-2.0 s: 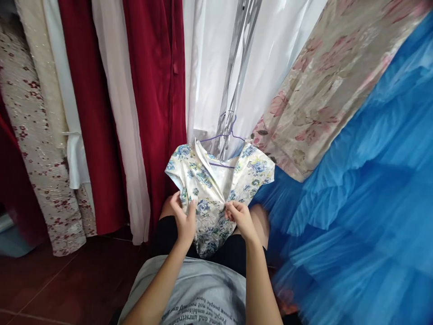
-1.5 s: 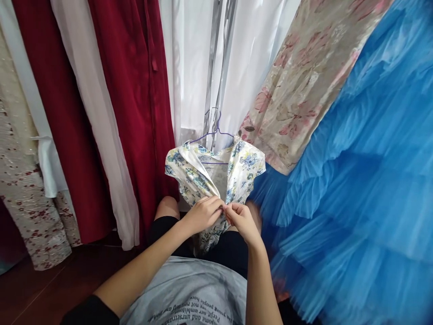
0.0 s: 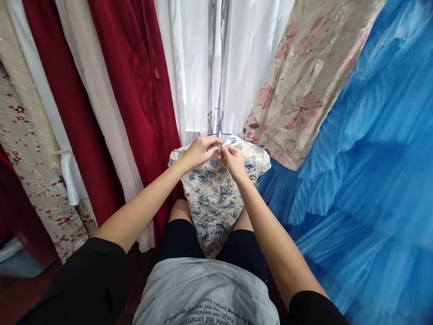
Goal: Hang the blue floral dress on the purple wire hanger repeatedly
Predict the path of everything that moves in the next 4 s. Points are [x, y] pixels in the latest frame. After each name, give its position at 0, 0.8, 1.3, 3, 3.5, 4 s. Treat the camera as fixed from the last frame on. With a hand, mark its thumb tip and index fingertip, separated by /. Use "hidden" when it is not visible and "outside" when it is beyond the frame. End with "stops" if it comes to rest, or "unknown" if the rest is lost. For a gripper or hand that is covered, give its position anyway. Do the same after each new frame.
blue floral dress: [216, 188] [221, 192] [227, 191] [204, 193] stops
left hand: [217, 147]/[224, 145] [176, 160]/[171, 159] [189, 185]/[192, 187] [171, 161]/[169, 161] [169, 159]/[164, 156] [195, 145]/[191, 142]
right hand: [220, 142]/[219, 152] [216, 174]/[221, 182] [232, 188]/[235, 195] [230, 171]/[227, 166] [230, 171]/[229, 175] [228, 175]/[225, 175]

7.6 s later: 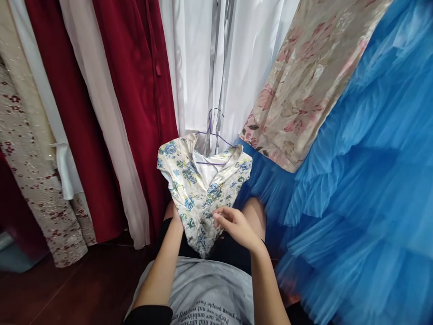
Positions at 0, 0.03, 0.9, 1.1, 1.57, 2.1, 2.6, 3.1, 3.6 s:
blue floral dress: [203, 194] [202, 194] [209, 190] [210, 189] [209, 193] [207, 187] [207, 189] [207, 189] [204, 178]
right hand: [213, 215]/[212, 219] [214, 212]/[213, 217] [212, 199]/[217, 209] [212, 203]/[218, 208] [215, 203]/[216, 209] [211, 197]/[215, 204] [209, 150]/[212, 157] [209, 153]/[214, 162] [207, 169]/[213, 176]

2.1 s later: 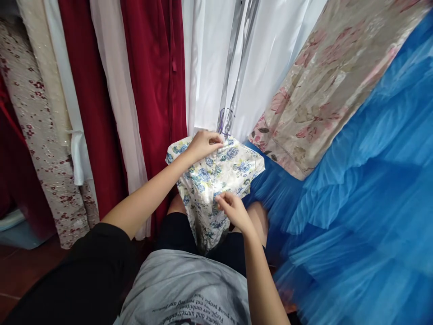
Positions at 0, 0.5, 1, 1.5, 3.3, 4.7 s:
blue floral dress: [213, 185] [213, 186] [214, 187] [210, 176] [215, 196] [214, 185]
left hand: [224, 146]/[224, 144] [217, 147]/[226, 141] [217, 150]/[223, 146] [172, 134]/[169, 131] [197, 169]/[199, 169] [201, 128]/[196, 135]
right hand: [217, 195]/[219, 203] [219, 148]/[220, 155] [218, 152]/[222, 161] [214, 167]/[219, 175] [244, 148]/[244, 152] [254, 143]/[257, 145]

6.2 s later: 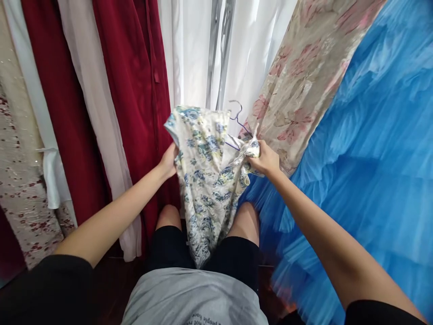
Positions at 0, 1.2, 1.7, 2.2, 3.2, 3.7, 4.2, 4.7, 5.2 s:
blue floral dress: [208, 179] [207, 195] [211, 198] [210, 195] [215, 195] [217, 191] [208, 194] [206, 195] [207, 186]
purple wire hanger: [237, 129] [219, 147] stops
left hand: [175, 138]/[194, 150] [195, 202]/[194, 194] [183, 205]/[173, 196] [213, 214]/[215, 216] [217, 196]/[220, 198] [217, 148]/[219, 149] [213, 158]/[220, 146] [211, 148]/[217, 142] [160, 149]/[157, 144]
right hand: [245, 154]/[253, 143] [209, 205]/[210, 217] [224, 211]/[228, 224] [219, 215]/[221, 221] [219, 228]/[228, 231] [215, 232]/[225, 236] [221, 162]/[216, 170] [212, 163]/[215, 173] [214, 179]/[217, 188]

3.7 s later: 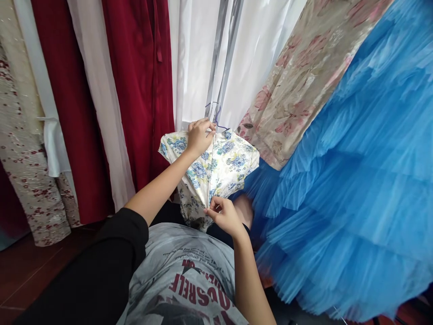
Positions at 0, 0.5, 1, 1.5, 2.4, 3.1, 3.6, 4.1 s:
blue floral dress: [210, 173] [202, 175] [199, 177] [202, 171] [214, 192] [207, 197] [194, 189] [190, 184]
left hand: [214, 134]/[216, 134] [209, 142]/[217, 131] [208, 132]/[214, 126] [159, 130]/[156, 125] [220, 168]/[227, 167] [183, 188]/[173, 189] [158, 159]/[156, 161] [166, 127]/[170, 130]
right hand: [205, 210]/[214, 214] [216, 145]/[212, 154] [208, 148]/[210, 158] [209, 163]/[210, 172] [214, 173]/[211, 176] [231, 175]/[231, 169] [218, 157]/[218, 157] [218, 163]/[215, 164]

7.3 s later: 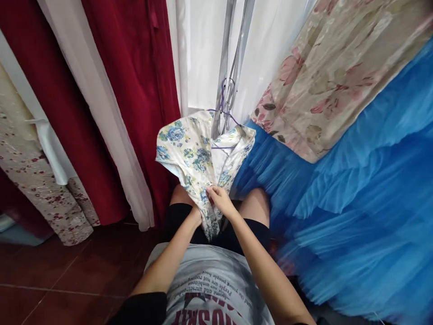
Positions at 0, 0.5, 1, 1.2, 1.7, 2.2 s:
right hand: [207, 187]/[208, 196] [219, 182]/[220, 185] [216, 190]/[217, 198] [216, 194]/[218, 204] [210, 196]/[210, 208] [226, 125]/[227, 128]

